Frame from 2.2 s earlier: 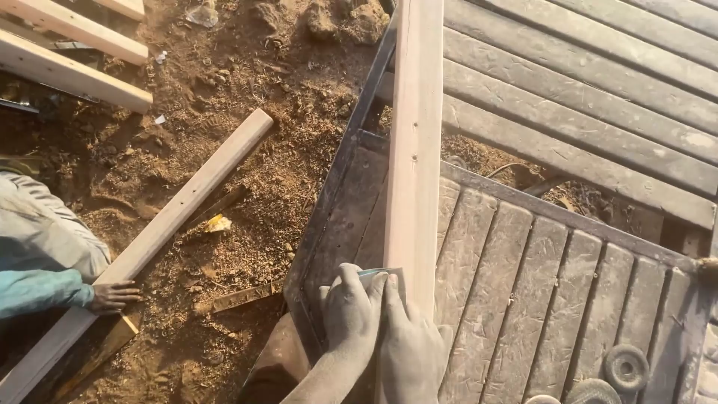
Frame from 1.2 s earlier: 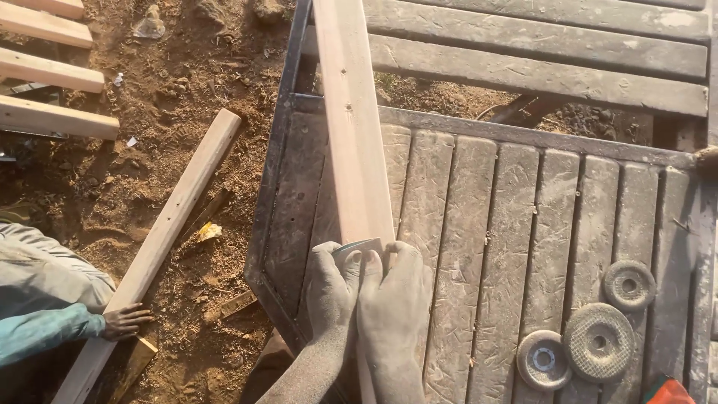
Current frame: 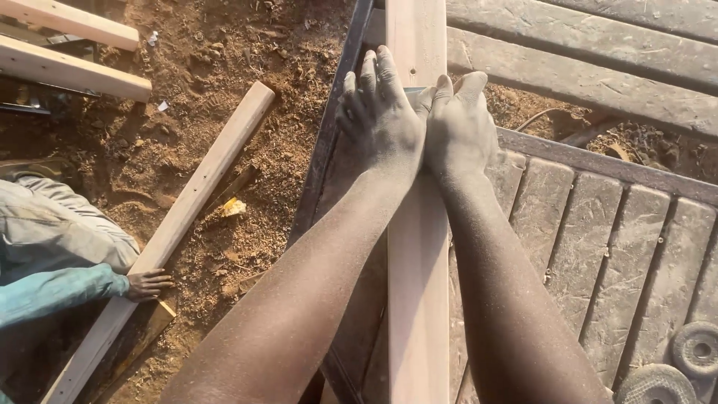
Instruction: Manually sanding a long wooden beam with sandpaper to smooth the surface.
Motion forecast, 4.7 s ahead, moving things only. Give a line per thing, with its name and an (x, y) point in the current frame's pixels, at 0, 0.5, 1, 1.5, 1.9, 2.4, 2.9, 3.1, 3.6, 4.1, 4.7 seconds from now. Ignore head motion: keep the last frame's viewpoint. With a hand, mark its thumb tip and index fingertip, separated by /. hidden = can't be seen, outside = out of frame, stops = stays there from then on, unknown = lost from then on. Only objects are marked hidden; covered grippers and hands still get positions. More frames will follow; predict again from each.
folded sandpaper: (416, 98) (435, 263) (433, 385) outside outside outside outside outside outside outside outside
long pale wooden beam: (418, 303) (418, 303) (418, 303) (448, 332) (448, 309) (453, 290) (416, 284) stops
left hand: (449, 83)/(374, 48) (445, 264)/(435, 233) (436, 402)/(437, 370) outside outside outside outside outside outside outside outside
right hand: (449, 75)/(463, 92) (451, 256)/(455, 269) (442, 383)/(454, 380) outside outside outside outside outside outside outside outside

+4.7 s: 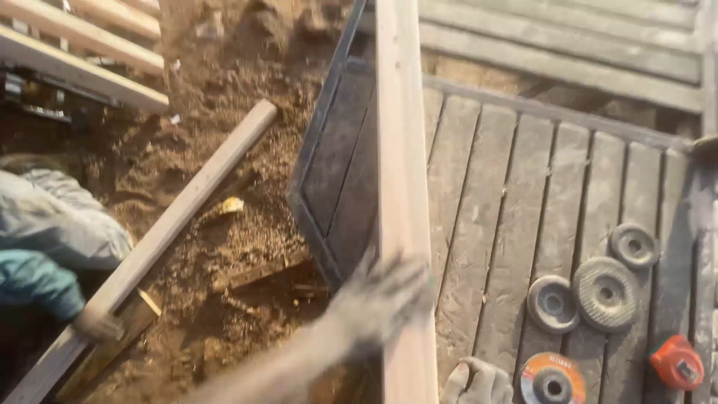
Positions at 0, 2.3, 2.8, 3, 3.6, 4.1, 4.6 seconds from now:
folded sandpaper: (404, 281) (402, 65) outside (436, 23) (452, 146) (393, 177) (432, 319)
long pale wooden beam: (407, 297) (407, 297) (407, 297) (407, 297) (359, 313) (359, 269) (365, 262)
left hand: (425, 308)/(429, 273) (405, 83)/(398, 48) outside (413, 35)/(436, 12) (417, 165)/(444, 149) (434, 106)/(445, 101) (442, 111)/(427, 113)

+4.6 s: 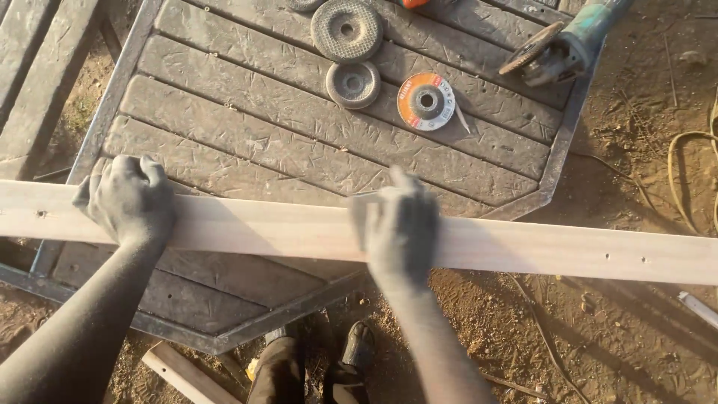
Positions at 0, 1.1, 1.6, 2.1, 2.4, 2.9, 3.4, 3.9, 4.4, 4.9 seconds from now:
folded sandpaper: (370, 215) (439, 269) (453, 276) (398, 273) (435, 275) (410, 279) (408, 236) (390, 228) (381, 234) (318, 252)
long pale wooden beam: (331, 232) (349, 221) (339, 217) (340, 209) (345, 211) (354, 215) (336, 211) (349, 215) (357, 221) (349, 219)
left hand: (142, 162)/(146, 177) (157, 161)/(162, 175) (161, 161)/(162, 176) stops
right hand: (380, 200)/(386, 192) (429, 274)/(437, 252) (440, 287)/(447, 271) (385, 277)/(391, 260) (428, 270)/(440, 255) (395, 281)/(391, 254) (394, 253)/(408, 243) (394, 272)/(384, 250) (393, 270)/(377, 227) (313, 267)/(296, 230)

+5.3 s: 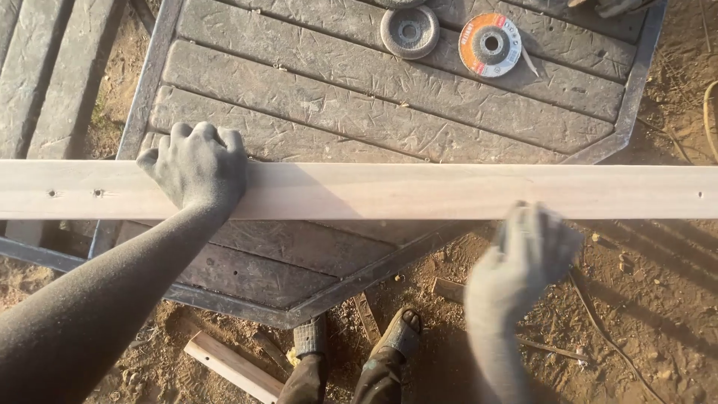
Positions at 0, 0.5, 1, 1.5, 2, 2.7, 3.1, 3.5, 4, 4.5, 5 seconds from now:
folded sandpaper: (536, 233) (449, 240) (490, 236) (476, 245) (469, 234) (392, 199) (371, 201) (386, 204) (368, 205) (361, 207) (501, 192)
long pale wooden beam: (393, 191) (390, 195) (399, 190) (403, 194) (396, 192) (372, 195) (391, 193) (381, 196) (397, 191) (394, 194) (379, 193)
right hand: (504, 235)/(502, 208) (423, 229)/(424, 216) (446, 230)/(439, 212) (445, 236)/(436, 220) (436, 228)/(435, 210) (358, 212)/(346, 199) (347, 210)/(343, 185) (358, 204)/(352, 201) (343, 208)/(341, 190) (335, 212)/(334, 193) (481, 175)/(483, 187)

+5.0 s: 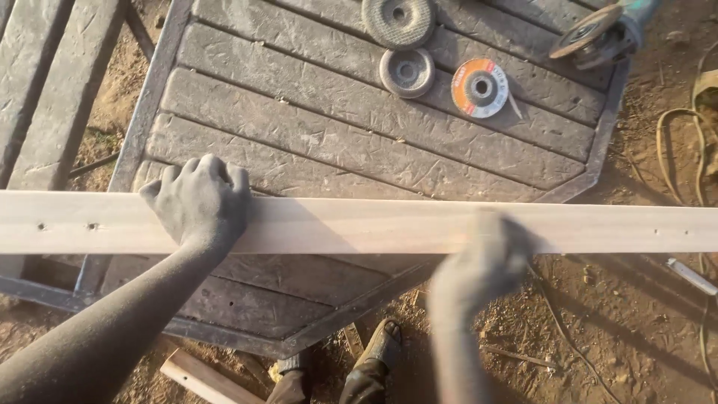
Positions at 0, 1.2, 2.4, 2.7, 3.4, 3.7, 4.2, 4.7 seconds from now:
folded sandpaper: (499, 236) (374, 194) (572, 250) (445, 241) (606, 227) (355, 211) (407, 226) (427, 223)
long pale wooden beam: (381, 226) (242, 201) (297, 212) (275, 214) (263, 207) (264, 211) (267, 215) (262, 210)
left hand: (231, 166)/(229, 188) (168, 234)/(168, 169) (239, 162)/(241, 184) (240, 164)/(242, 186) (246, 164)/(244, 181) (255, 162)/(242, 182) (255, 163)/(243, 184) (245, 165)/(246, 185)
right hand: (481, 219)/(483, 229) (291, 245)/(324, 186) (523, 263)/(539, 237) (426, 245)/(435, 234) (568, 228)/(572, 219) (335, 230)/(326, 204) (381, 238)/(378, 214) (396, 239)/(409, 208)

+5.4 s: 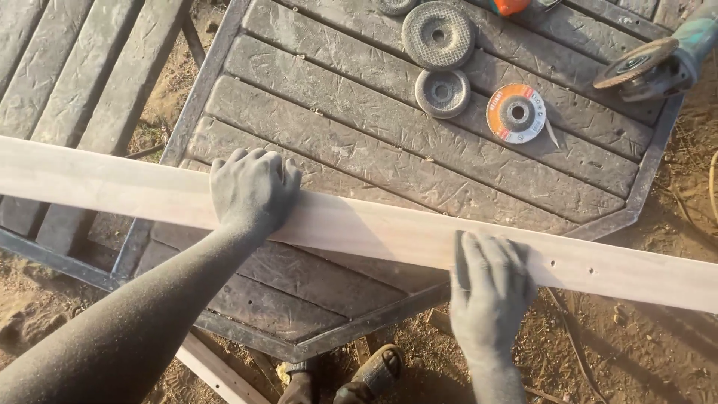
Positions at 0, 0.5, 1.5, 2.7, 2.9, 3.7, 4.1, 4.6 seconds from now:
folded sandpaper: (494, 256) (421, 243) (338, 230) (396, 238) (411, 236) (453, 244) (456, 234) (660, 305)
long pale wooden beam: (275, 214) (272, 216) (264, 206) (281, 213) (281, 210) (287, 217) (295, 194) (303, 192)
left hand: (290, 163)/(279, 182) (292, 166)/(276, 178) (292, 167)/(278, 179) (301, 151)/(280, 183) (307, 153)/(282, 182) (335, 254)/(326, 186) (331, 211)/(319, 172) (466, 179)/(448, 189)
right hand: (458, 259)/(476, 237) (393, 241)/(399, 221) (304, 249)/(313, 219) (360, 251)/(368, 224) (381, 261)/(383, 254) (412, 257)/(422, 232) (416, 240)/(427, 216) (610, 290)/(623, 272)

